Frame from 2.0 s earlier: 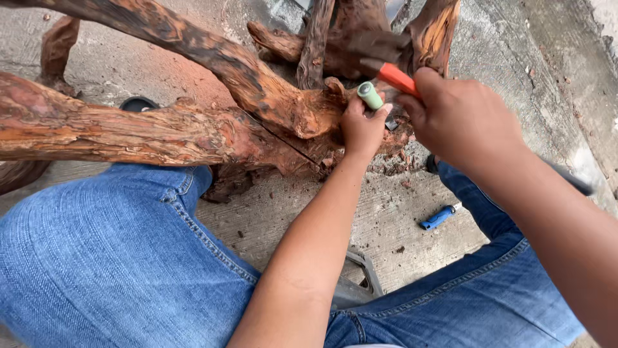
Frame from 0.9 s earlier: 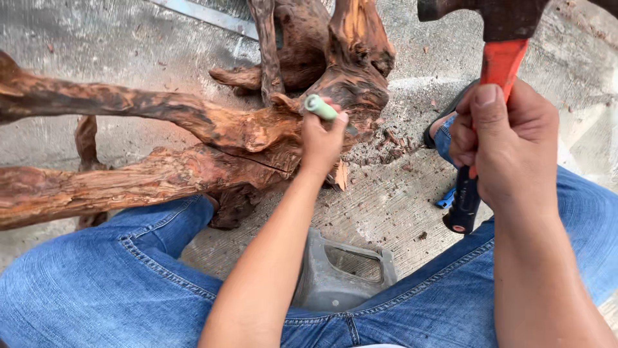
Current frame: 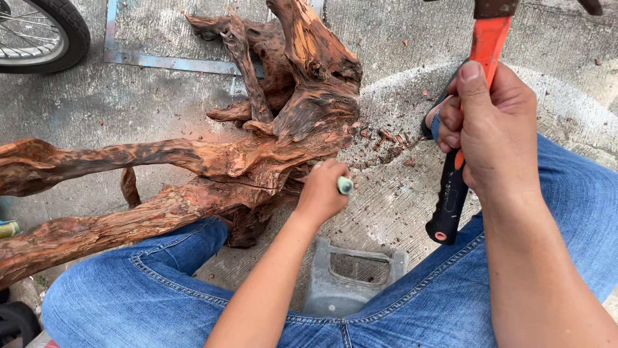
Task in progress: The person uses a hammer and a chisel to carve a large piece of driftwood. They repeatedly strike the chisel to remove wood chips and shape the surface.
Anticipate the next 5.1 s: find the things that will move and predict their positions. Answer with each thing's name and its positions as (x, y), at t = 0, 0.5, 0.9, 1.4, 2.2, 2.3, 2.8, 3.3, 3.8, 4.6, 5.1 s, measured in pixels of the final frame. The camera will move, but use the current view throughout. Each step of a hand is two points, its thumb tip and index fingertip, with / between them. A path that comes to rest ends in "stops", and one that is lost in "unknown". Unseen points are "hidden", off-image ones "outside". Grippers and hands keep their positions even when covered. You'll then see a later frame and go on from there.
claw hammer with orange and black handle: (485, 63) (478, 63) (463, 61) (372, 66) (281, 81) (281, 83) (297, 94) (279, 97) (266, 93) (283, 112) (307, 119)
chisel with pale green handle: (341, 184) (295, 122) (317, 92) (313, 96) (312, 99) (311, 98) (313, 105) (317, 110) (312, 110) (320, 117) (323, 123)
left hand: (347, 192)/(347, 185) (313, 115)/(308, 115) (334, 93)/(324, 85) (330, 99)/(319, 91) (329, 103)/(320, 94) (328, 103)/(319, 94) (328, 105)/(322, 102) (333, 111)/(324, 107) (329, 110)/(320, 103) (334, 115)/(330, 114) (335, 123)/(334, 126)
right hand: (469, 59)/(458, 90) (464, 54)/(455, 85) (448, 58)/(441, 85) (367, 80)/(357, 53) (302, 101)/(275, 67) (298, 103)/(282, 75) (307, 108)/(300, 83) (295, 115)/(278, 82) (287, 111)/(258, 79) (297, 130)/(272, 107) (322, 129)/(310, 106)

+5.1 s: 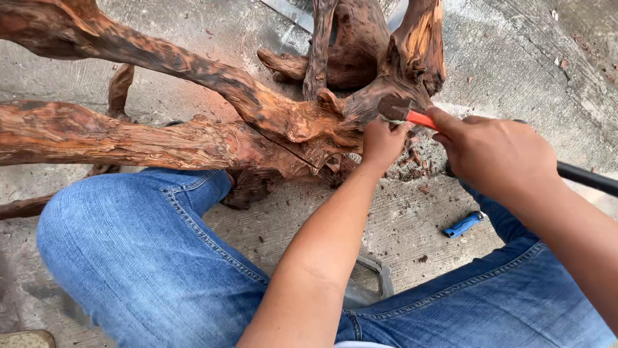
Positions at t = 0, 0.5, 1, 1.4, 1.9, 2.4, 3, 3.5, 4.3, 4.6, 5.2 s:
claw hammer with orange and black handle: (425, 121) (530, 86) (450, 113) (439, 114) (416, 110) (411, 95) (402, 91) (407, 90) (416, 112) (534, 69) (524, 75)
chisel with pale green handle: (394, 122) (397, 107) (397, 107) (398, 119) (400, 117) (397, 108) (398, 107) (397, 105) (398, 122) (388, 105) (401, 87)
left hand: (406, 127)/(405, 130) (413, 113)/(410, 104) (416, 111)/(406, 109) (414, 118)/(414, 110) (415, 119)/(409, 100) (414, 111)/(406, 107) (410, 113)/(406, 108) (414, 110)/(408, 105) (411, 127)/(408, 125) (406, 111)/(401, 102) (420, 93)/(409, 81)
right hand: (442, 140)/(432, 108) (519, 98)/(531, 54) (456, 131)/(455, 100) (450, 128)/(429, 93) (450, 126)/(425, 99) (436, 113)/(416, 78) (411, 109)/(398, 76) (442, 105)/(415, 76) (437, 121)/(419, 100) (525, 90)/(533, 45) (519, 96)/(524, 45)

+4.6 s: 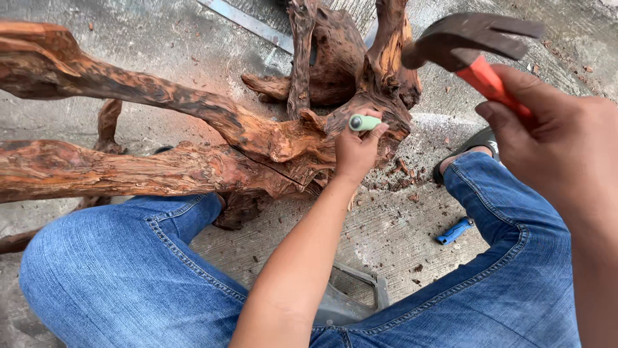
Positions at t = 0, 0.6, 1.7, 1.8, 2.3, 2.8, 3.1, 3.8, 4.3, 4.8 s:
claw hammer with orange and black handle: (492, 87) (482, 94) (412, 88) (410, 64) (440, 80) (415, 111) (432, 98) (411, 86) (400, 84) (398, 106)
chisel with pale green handle: (369, 123) (380, 105) (381, 108) (384, 108) (385, 113) (385, 118) (389, 115) (387, 114) (386, 113) (386, 120)
left hand: (386, 128)/(381, 120) (398, 110)/(387, 100) (398, 112)/(388, 106) (402, 112)/(391, 108) (402, 117)/(392, 108) (401, 116)/(392, 113) (406, 119)/(395, 112) (404, 117)/(392, 112) (404, 116)/(393, 113) (401, 119)/(389, 116)
right hand: (487, 107)/(489, 66) (480, 113)/(478, 68) (432, 103)/(422, 83) (428, 95)/(414, 46) (445, 108)/(437, 65) (432, 130)/(427, 104) (432, 120)/(423, 76) (430, 114)/(421, 65) (413, 107)/(402, 78) (416, 115)/(406, 101)

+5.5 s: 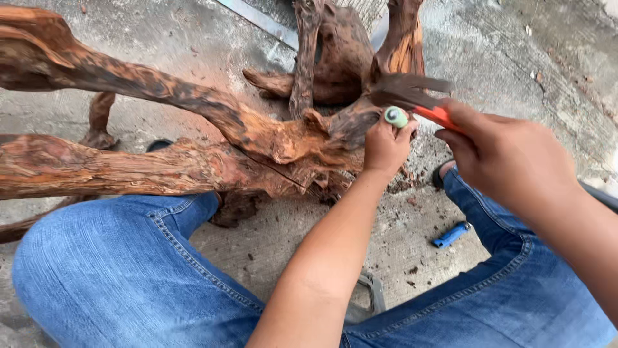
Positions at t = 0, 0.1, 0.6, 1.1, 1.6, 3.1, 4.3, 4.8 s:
claw hammer with orange and black handle: (440, 117) (434, 114) (432, 108) (513, 98) outside outside (369, 131) (370, 128)
chisel with pale green handle: (398, 119) (397, 121) (392, 127) (373, 154) (292, 186) (348, 114) (362, 133) (370, 136)
left hand: (415, 122)/(406, 120) (412, 123)/(404, 121) (409, 132)/(399, 126) (384, 165)/(383, 153) (286, 194)/(314, 170) (368, 118)/(363, 112) (374, 135)/(368, 115) (381, 142)/(383, 137)
right hand: (448, 135)/(440, 105) (449, 130)/(442, 101) (444, 131)/(433, 94) (502, 111)/(523, 77) outside outside (398, 154)/(373, 126) (395, 146)/(367, 119)

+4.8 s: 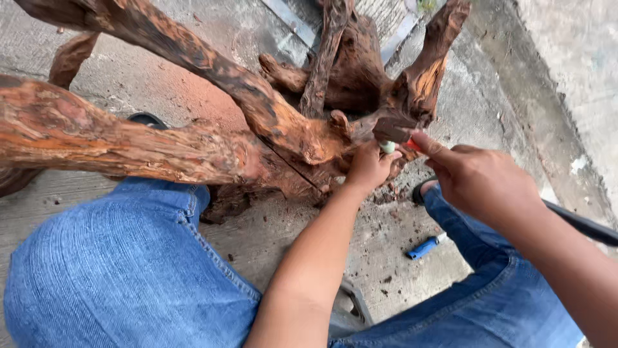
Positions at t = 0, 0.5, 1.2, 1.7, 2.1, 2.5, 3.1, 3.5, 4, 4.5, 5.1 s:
claw hammer with orange and black handle: (413, 144) (471, 140) (434, 151) (426, 150) (427, 148) (420, 138) (488, 152) (514, 176) (492, 194) (462, 196) (409, 176)
chisel with pale green handle: (387, 148) (385, 136) (392, 144) (390, 153) (392, 149) (388, 144) (397, 134) (372, 143) (373, 163) (369, 166) (355, 170)
left hand: (397, 155)/(399, 151) (399, 146)/(390, 124) (400, 151)/(403, 140) (402, 160)/(400, 148) (402, 155)/(397, 141) (401, 151)/(391, 135) (402, 151)/(405, 134) (388, 152)/(380, 138) (388, 165)/(382, 159) (385, 167)/(373, 164) (374, 168)/(371, 166)
right hand: (438, 165)/(412, 135) (480, 161)/(468, 121) (451, 170)/(429, 142) (453, 172)/(424, 141) (442, 170)/(426, 136) (436, 157)/(419, 127) (484, 169)/(490, 128) (505, 190)/(520, 148) (484, 211)/(492, 170) (469, 217)/(467, 185) (467, 202)/(403, 168)

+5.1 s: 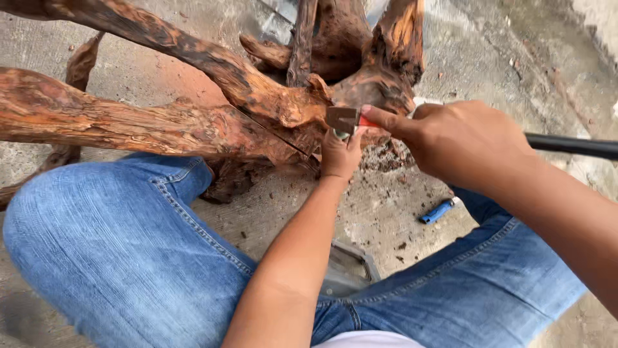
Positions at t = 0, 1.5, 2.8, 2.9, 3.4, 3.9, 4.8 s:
claw hammer with orange and black handle: (372, 120) (332, 129) (470, 116) (490, 121) (582, 121) (605, 116) (617, 121)
chisel with pale green handle: (342, 134) (344, 137) (397, 178) (404, 161) (379, 139) (394, 156) (400, 164)
left hand: (360, 131)/(356, 128) (355, 135)/(350, 129) (390, 177)/(406, 168) (400, 162)/(402, 163) (363, 138)/(376, 118) (384, 160)/(396, 130) (382, 157)/(398, 130)
right hand: (431, 136)/(366, 114) (362, 141)/(328, 120) (460, 130)/(473, 82) (477, 134)/(495, 86) (571, 109)/(571, 94) (592, 104)/(594, 84) (604, 110)/(610, 90)

